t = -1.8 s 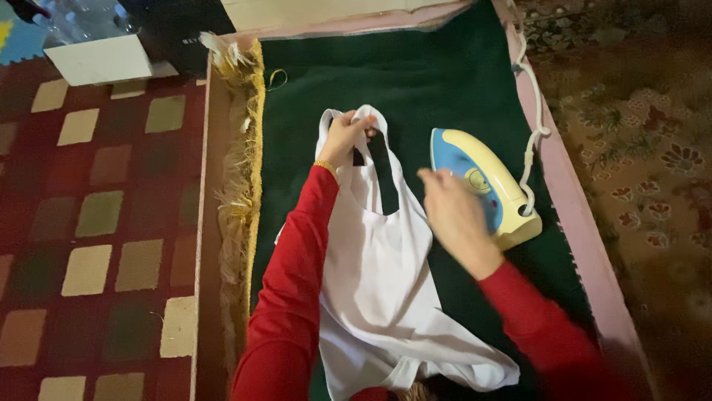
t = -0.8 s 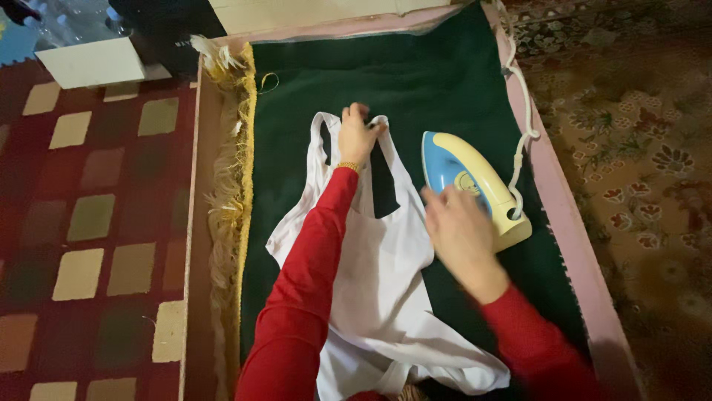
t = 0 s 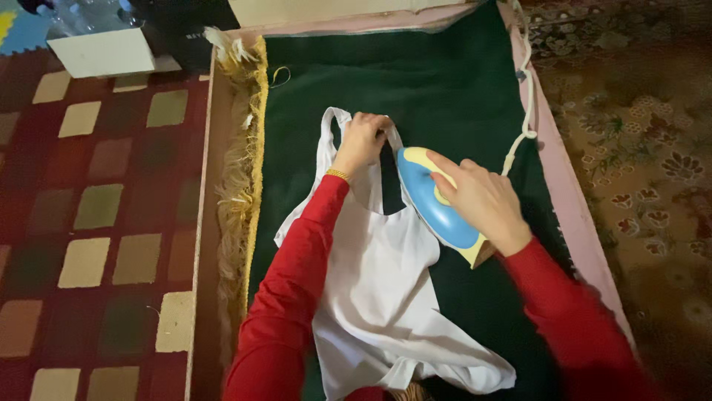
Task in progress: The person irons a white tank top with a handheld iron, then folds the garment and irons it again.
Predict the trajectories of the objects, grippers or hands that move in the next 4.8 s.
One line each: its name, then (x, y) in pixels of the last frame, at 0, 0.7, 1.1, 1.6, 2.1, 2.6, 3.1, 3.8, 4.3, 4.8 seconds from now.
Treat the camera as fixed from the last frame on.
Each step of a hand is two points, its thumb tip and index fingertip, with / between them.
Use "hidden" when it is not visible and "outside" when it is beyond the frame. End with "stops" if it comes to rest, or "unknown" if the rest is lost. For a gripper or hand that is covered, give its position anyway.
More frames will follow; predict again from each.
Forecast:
blue and yellow iron: (445, 200) (436, 191) (437, 190) (434, 190) (444, 200) (429, 177) (446, 198) (454, 214) (422, 163) (447, 210)
left hand: (384, 136)/(391, 127) (372, 128)/(371, 129) (373, 129)/(372, 130) (373, 133)/(371, 132) (371, 130)/(372, 132) (370, 130)/(371, 131) (384, 152)/(378, 143) (370, 227)/(365, 224) (376, 229)/(363, 228) (377, 228)/(364, 229)
right hand: (436, 177)/(431, 149) (427, 166)/(424, 139) (430, 165)/(427, 137) (427, 166)/(423, 139) (439, 176)/(436, 147) (424, 151)/(423, 126) (443, 174)/(440, 146) (452, 190)/(452, 161) (417, 135)/(414, 114) (437, 186)/(432, 154)

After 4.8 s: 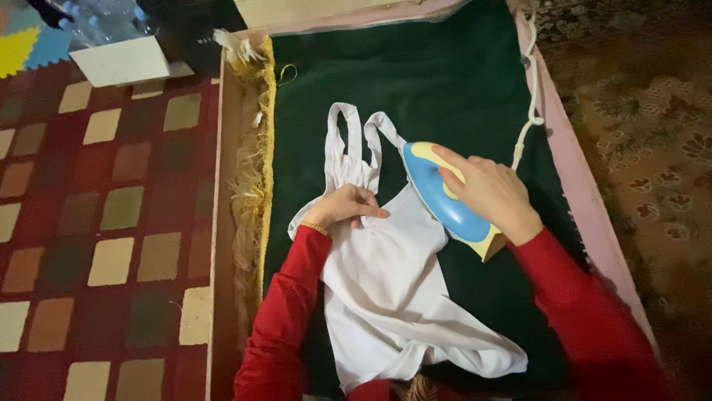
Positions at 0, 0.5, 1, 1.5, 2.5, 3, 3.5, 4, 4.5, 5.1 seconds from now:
blue and yellow iron: (453, 195) (422, 152) (458, 200) (429, 165) (438, 177) (433, 179) (443, 189) (429, 171) (451, 198) (451, 143)
left hand: (385, 215)/(372, 217) (384, 214)/(372, 217) (384, 212)/(373, 215) (385, 213)/(373, 215) (383, 212)/(373, 215) (383, 213)/(374, 216) (382, 213)/(373, 214) (383, 213)/(373, 215) (382, 213)/(374, 215) (409, 208)/(395, 210)
right hand: (441, 171)/(436, 139) (412, 126)/(407, 104) (445, 180)/(441, 151) (419, 141)/(413, 116) (426, 153)/(420, 128) (426, 154)/(422, 130) (435, 166)/(429, 139) (421, 143)/(417, 118) (445, 178)/(442, 151) (445, 134)/(442, 94)

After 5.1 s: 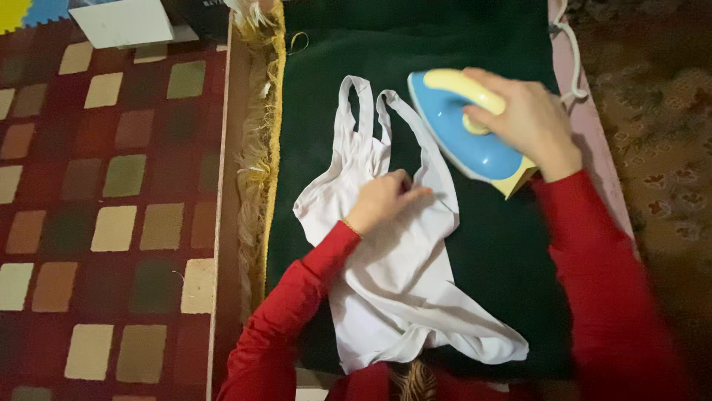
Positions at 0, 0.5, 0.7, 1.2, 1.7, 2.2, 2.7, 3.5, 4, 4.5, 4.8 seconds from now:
blue and yellow iron: (472, 127) (519, 91) (516, 109) (474, 152) (477, 158) (453, 186) (419, 141) (435, 166) (440, 179) (425, 154) (416, 132)
white tank top: (389, 245) (417, 233) (421, 264) (407, 259) (401, 244) (396, 247) (400, 235) (396, 237) (398, 235) (403, 227) (404, 224)
left hand: (421, 193)/(406, 195) (533, 226)/(533, 208) (477, 205)/(473, 189) (378, 230)/(358, 231) (368, 79)/(366, 72) (350, 87)/(351, 93) (367, 92)/(368, 94) (372, 94)/(370, 98) (378, 94)/(372, 70) (366, 72)/(363, 74) (366, 74)/(362, 76)
right hand: (467, 117)/(467, 74) (528, 73)/(541, 20) (518, 87)/(531, 38) (467, 127)/(464, 89) (471, 140)/(467, 100) (442, 163)/(430, 131) (411, 113)/(416, 84) (433, 144)/(441, 113) (432, 157)/(433, 124) (420, 131)/(424, 100) (408, 103)/(412, 74)

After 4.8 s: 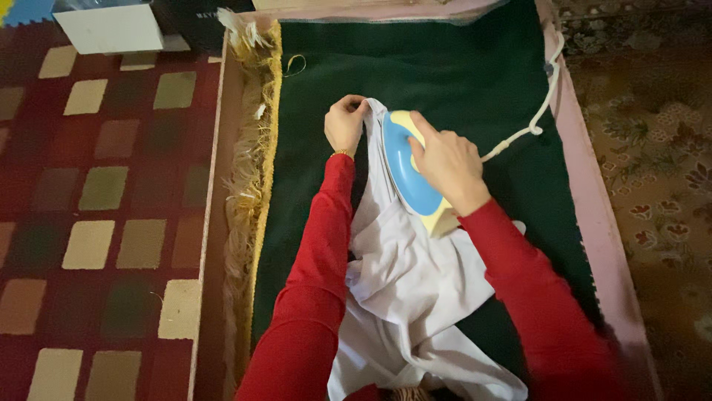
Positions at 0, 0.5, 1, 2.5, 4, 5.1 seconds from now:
blue and yellow iron: (418, 167) (450, 226) (426, 172) (429, 193) (446, 217) (433, 221)
left hand: (366, 100)/(362, 101) (374, 109)/(378, 91) (378, 101)/(378, 93) (382, 102)/(380, 98) (380, 111)/(366, 111) (370, 106)/(368, 110)
right hand: (412, 138)/(416, 108) (446, 205)/(448, 169) (420, 144)/(424, 116) (421, 167)/(423, 136) (442, 202)/(439, 162) (425, 204)/(422, 167)

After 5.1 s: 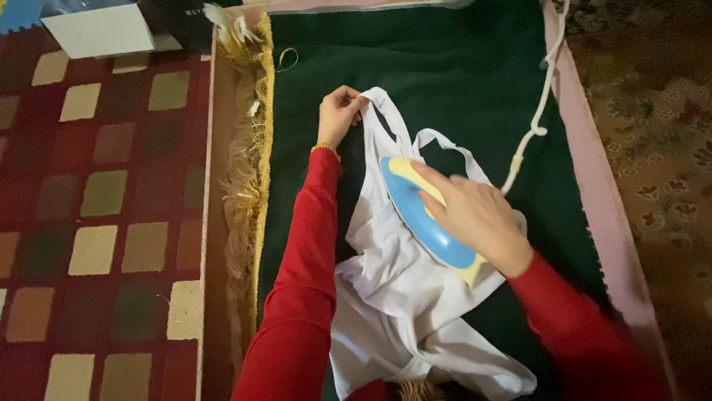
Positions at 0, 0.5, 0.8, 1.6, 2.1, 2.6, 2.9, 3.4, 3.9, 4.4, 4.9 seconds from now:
blue and yellow iron: (433, 214) (418, 189) (400, 176) (407, 194) (413, 222) (404, 198) (395, 191) (450, 237) (471, 112) (490, 121) (511, 142)
white tank top: (400, 267) (403, 265) (400, 265) (404, 264) (403, 265) (402, 265) (401, 264) (404, 265) (408, 259) (411, 261) (410, 254)
left hand: (364, 98)/(362, 102) (364, 97)/(362, 100) (364, 99)/(362, 101) (362, 97)/(361, 100) (362, 98)/(362, 100) (363, 97)/(362, 100) (364, 98)/(361, 101) (364, 99)/(363, 100) (364, 98)/(363, 101) (371, 130)/(359, 134) (344, 193)/(345, 181)
right hand: (424, 197)/(419, 158) (404, 167)/(403, 133) (392, 152)/(390, 116) (400, 166)/(398, 134) (413, 196)/(404, 160) (398, 174)/(392, 142) (387, 169)/(381, 132) (449, 224)/(417, 185) (481, 100)/(474, 56) (495, 129)/(495, 101) (498, 214)/(507, 209)

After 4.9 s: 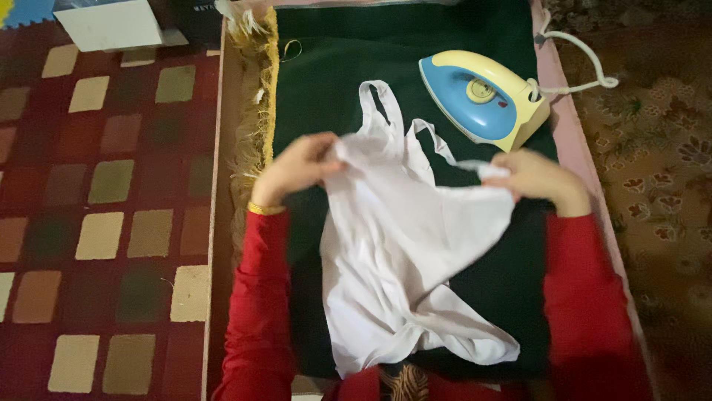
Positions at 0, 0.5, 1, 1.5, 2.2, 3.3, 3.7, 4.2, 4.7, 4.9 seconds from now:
blue and yellow iron: (484, 98) (484, 98) (484, 98) (484, 98) (484, 98) (496, 70) (471, 156) (457, 173) (473, 203) (471, 186)
white tank top: (403, 228) (370, 194) (386, 182) (380, 167) (386, 179) (381, 158) (377, 162) stops
left hand: (341, 168)/(343, 158) (297, 148)/(285, 154) (276, 117)/(278, 124) (376, 256)/(374, 219) (315, 148)/(313, 140) (476, 195)/(466, 148) (427, 169)/(418, 134) (408, 162)/(399, 129) (366, 178)/(344, 145) (352, 168)/(337, 138)
right hand: (484, 192)/(493, 189) (441, 168)/(445, 181) (491, 70)/(492, 72) (414, 253)/(413, 219) (433, 141)/(427, 134) (507, 63)/(530, 36) (485, 130)/(492, 78) (466, 150)/(461, 110) (471, 178)/(467, 138) (456, 157)/(451, 114)

